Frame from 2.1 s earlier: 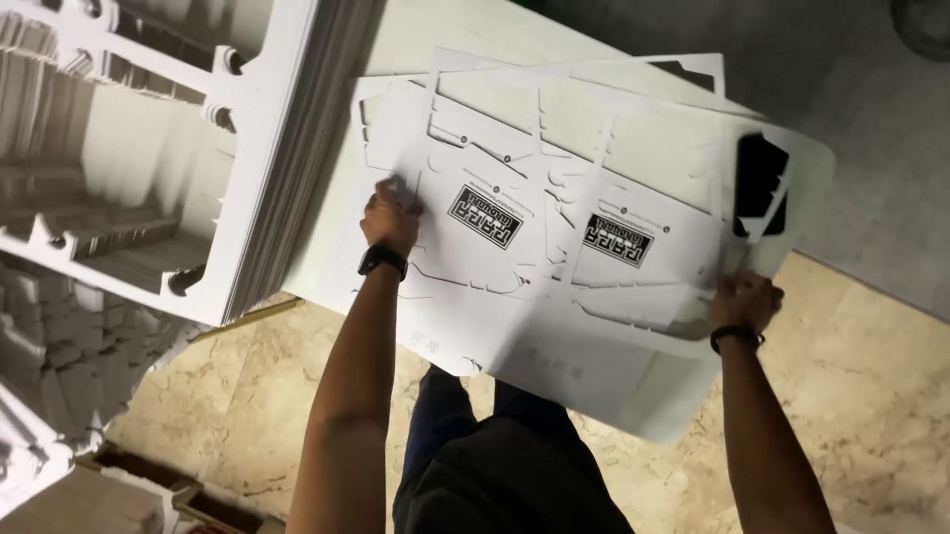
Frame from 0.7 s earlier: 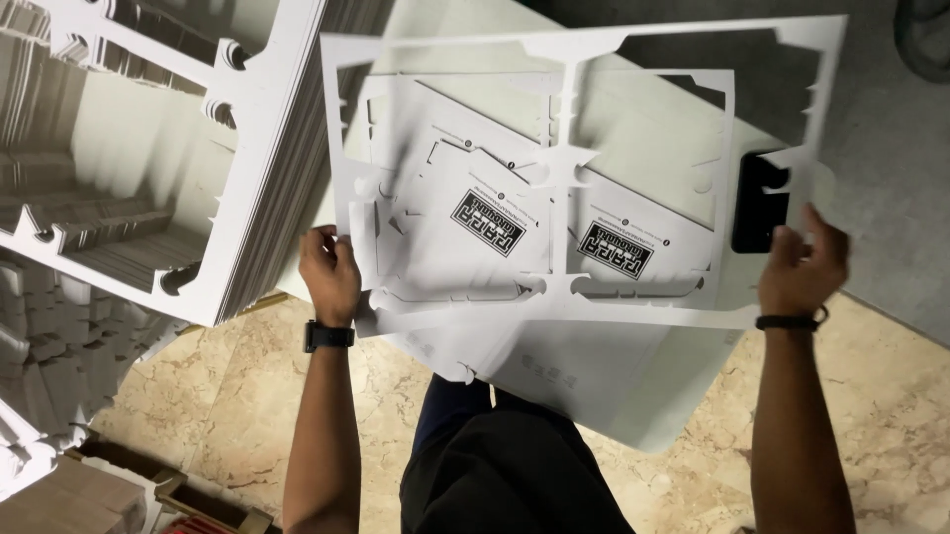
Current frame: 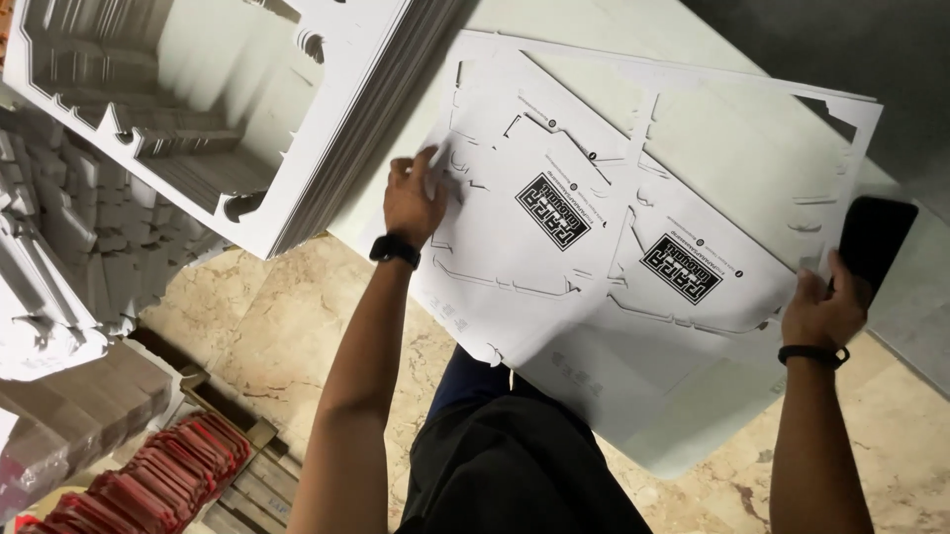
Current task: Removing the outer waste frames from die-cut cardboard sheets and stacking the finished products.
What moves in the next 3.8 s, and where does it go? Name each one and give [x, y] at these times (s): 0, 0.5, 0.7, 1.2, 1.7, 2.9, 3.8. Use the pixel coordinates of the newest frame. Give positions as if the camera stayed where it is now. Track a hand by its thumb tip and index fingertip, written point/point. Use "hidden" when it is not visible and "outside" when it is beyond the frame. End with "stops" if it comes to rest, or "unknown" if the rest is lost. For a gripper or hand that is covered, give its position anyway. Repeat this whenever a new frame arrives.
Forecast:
white cardboard waste frame: [626, 190] [629, 189] [632, 185] [622, 193] [607, 212] [169, 285] outside
white cardboard waste frame: [623, 193] [630, 191] [637, 187] [641, 199] [626, 226] [7, 381] outside
left hand: [439, 185]/[434, 148] [451, 174]/[453, 129] [461, 171]/[453, 125] [447, 194]/[463, 136] [418, 288]/[424, 236] outside outside
right hand: [809, 271]/[836, 252] [804, 270]/[832, 248] [805, 266]/[832, 250] [797, 251]/[814, 187] [813, 235]/[796, 186] [509, 323]/[471, 238] outside

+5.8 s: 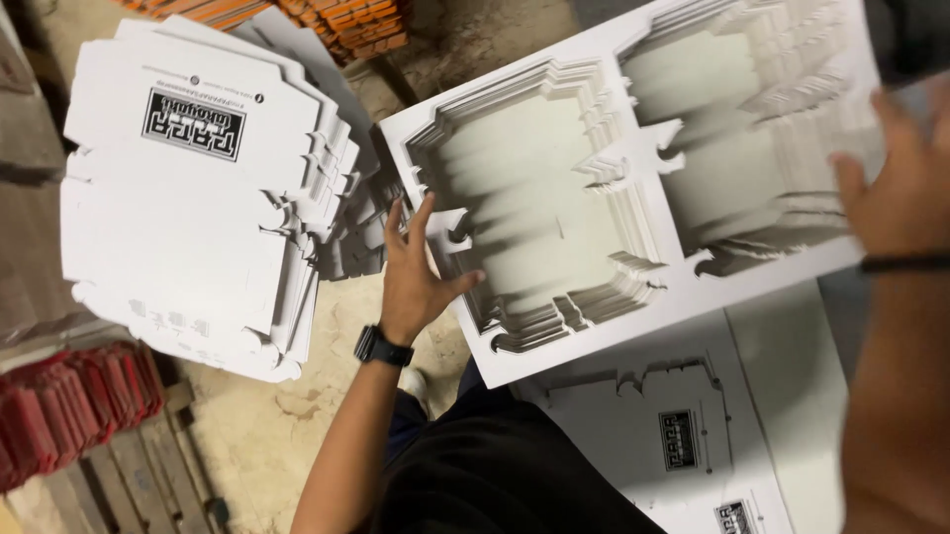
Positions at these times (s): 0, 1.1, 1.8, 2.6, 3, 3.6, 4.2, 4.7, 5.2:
white cardboard waste frame: [641, 178] [617, 224] hidden hidden hidden hidden hidden hidden hidden
white printed cut-out box blanks: [623, 438] [620, 456] outside [142, 316] [142, 316] hidden hidden hidden hidden
white die-cut sheet with two logos: [683, 497] [683, 497] [683, 497] [683, 497] [683, 497] [683, 497] [637, 477] [630, 495] [628, 499]
left hand: [483, 281]/[430, 200] [318, 501]/[307, 491] [348, 514]/[349, 506] unknown

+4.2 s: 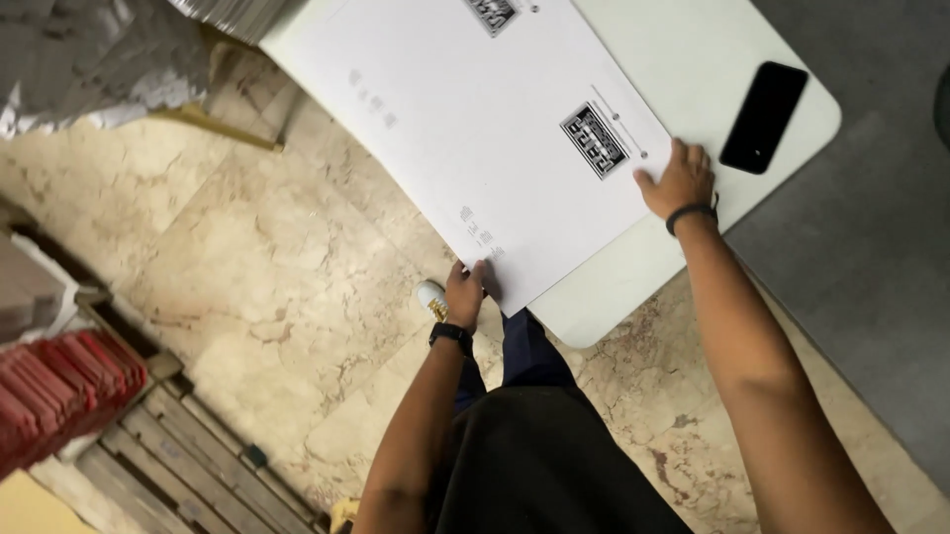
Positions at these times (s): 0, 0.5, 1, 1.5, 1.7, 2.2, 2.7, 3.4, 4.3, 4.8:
white die-cut sheet with two logos: [487, 119] [481, 141] [473, 138] [465, 141] [460, 133] [461, 126] [471, 131] [496, 122] [503, 142] [523, 149]
left hand: [481, 257]/[464, 255] [439, 228]/[431, 241] [440, 228]/[420, 237] [446, 232]/[425, 239] [435, 225]/[420, 232] [449, 237]/[429, 243] [450, 232]/[429, 238] [474, 281]/[493, 263] [487, 304]/[562, 274] [496, 296]/[566, 274]
right hand: [638, 172]/[677, 142] [598, 233]/[622, 192] [442, 245]/[479, 177] [443, 240]/[481, 175] [439, 244]/[482, 175] [445, 241]/[481, 174] [451, 238]/[485, 172] [503, 332]/[488, 323] [488, 321]/[475, 307] [498, 320]/[485, 316]

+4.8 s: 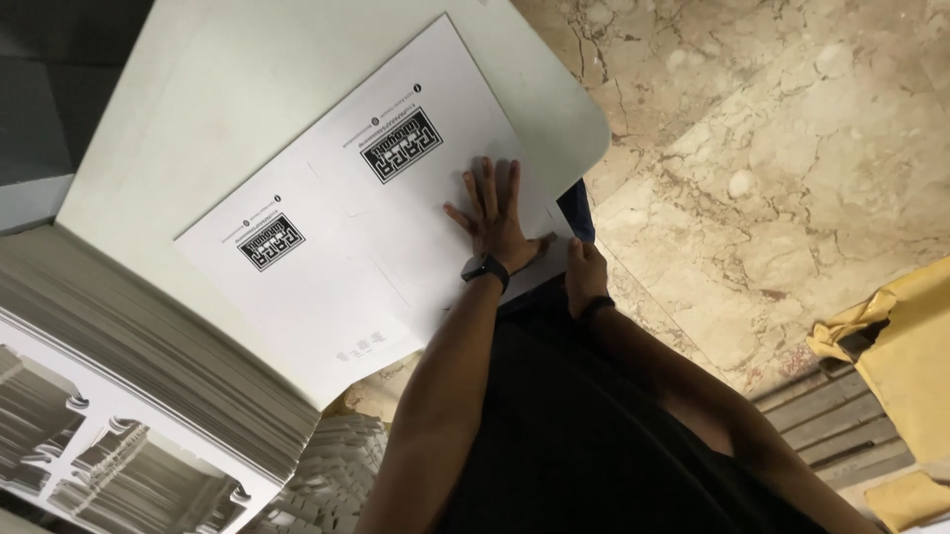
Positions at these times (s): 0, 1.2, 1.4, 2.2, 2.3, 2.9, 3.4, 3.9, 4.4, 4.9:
white die-cut sheet with two logos: [378, 215] [370, 229] [367, 224] [340, 214] [341, 214] [334, 215] [338, 215] [340, 218] [352, 219] [355, 220]
left hand: [539, 242]/[513, 164] [471, 207]/[438, 170] [443, 177]/[401, 154] [427, 58]/[318, 65] [428, 52]/[320, 68] [400, 34]/[320, 78] [387, 31]/[321, 74] [415, 46]/[334, 79] [457, 83]/[355, 96] [451, 78]/[350, 97]
right hand: [570, 237]/[568, 244] [542, 201]/[559, 195] [523, 124]/[534, 111] [449, 70]/[461, 64] [443, 60]/[458, 55] [383, 26]/[395, 13] [360, 23]/[395, 8] [383, 43]/[411, 19] [479, 78]/[487, 62] [483, 81]/[490, 69]

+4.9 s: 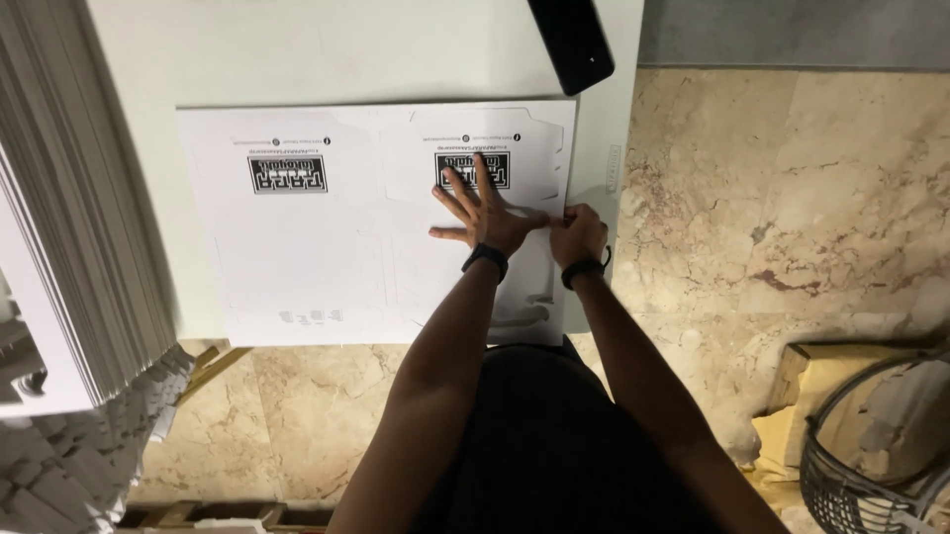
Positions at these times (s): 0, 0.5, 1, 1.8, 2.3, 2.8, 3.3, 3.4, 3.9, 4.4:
white die-cut sheet with two logos: [386, 225] [383, 223] [385, 223] [384, 230] [380, 224] [359, 224] [351, 228] [348, 227] [357, 225] [359, 216]
left hand: [551, 216]/[474, 155] [551, 215]/[476, 156] [541, 236]/[491, 160] [527, 239]/[499, 165] [519, 232]/[494, 166] [504, 226]/[490, 161] [410, 127]/[399, 81] [411, 128]/[403, 93] [407, 125]/[398, 85] [386, 123]/[386, 101]
right hand: [554, 221]/[563, 216] [551, 219]/[561, 217] [553, 227]/[556, 232] [551, 205]/[551, 210] [540, 214]/[544, 210] [505, 215]/[520, 213] [479, 248]/[491, 241] [478, 255]/[488, 249] [532, 248]/[544, 248] [393, 161]/[398, 187]

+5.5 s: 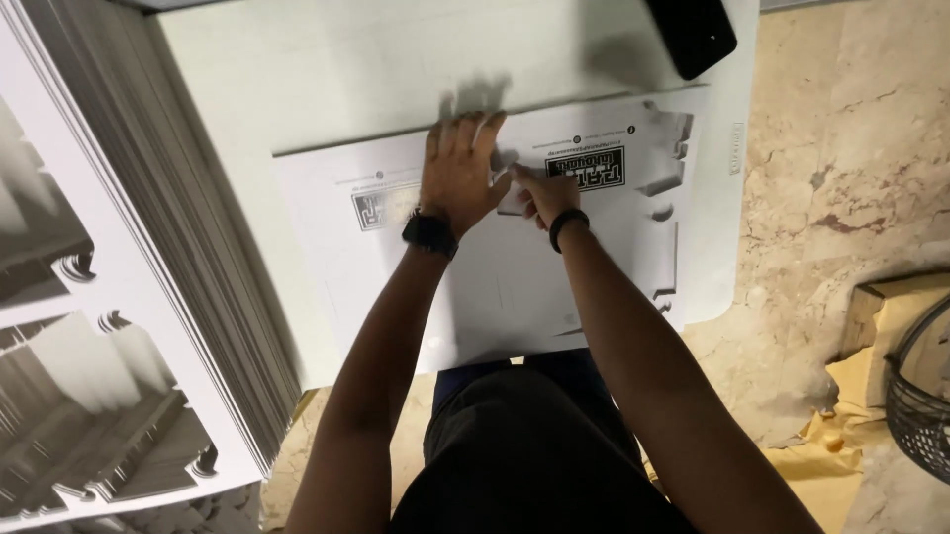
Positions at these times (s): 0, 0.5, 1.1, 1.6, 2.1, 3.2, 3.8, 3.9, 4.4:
white die-cut sheet with two logos: [490, 240] [492, 247] [501, 268] [509, 259] [501, 264] [501, 272] [506, 264] [502, 260] [496, 257]
left hand: [510, 175]/[498, 128] [469, 354]/[466, 363] [491, 356]/[481, 345] [531, 370]/[512, 363] [571, 331]/[545, 351] [564, 351]/[540, 366] [543, 367]/[560, 401] [542, 375]/[559, 401] [512, 364]/[522, 370]
right hand: [509, 173]/[516, 199] [514, 222]/[526, 244] [531, 328]/[564, 333] [534, 320]/[552, 322] [547, 331]/[579, 335] [550, 338]/[575, 342] [564, 293]/[566, 278] [566, 296]/[567, 281] [554, 304]/[574, 314]

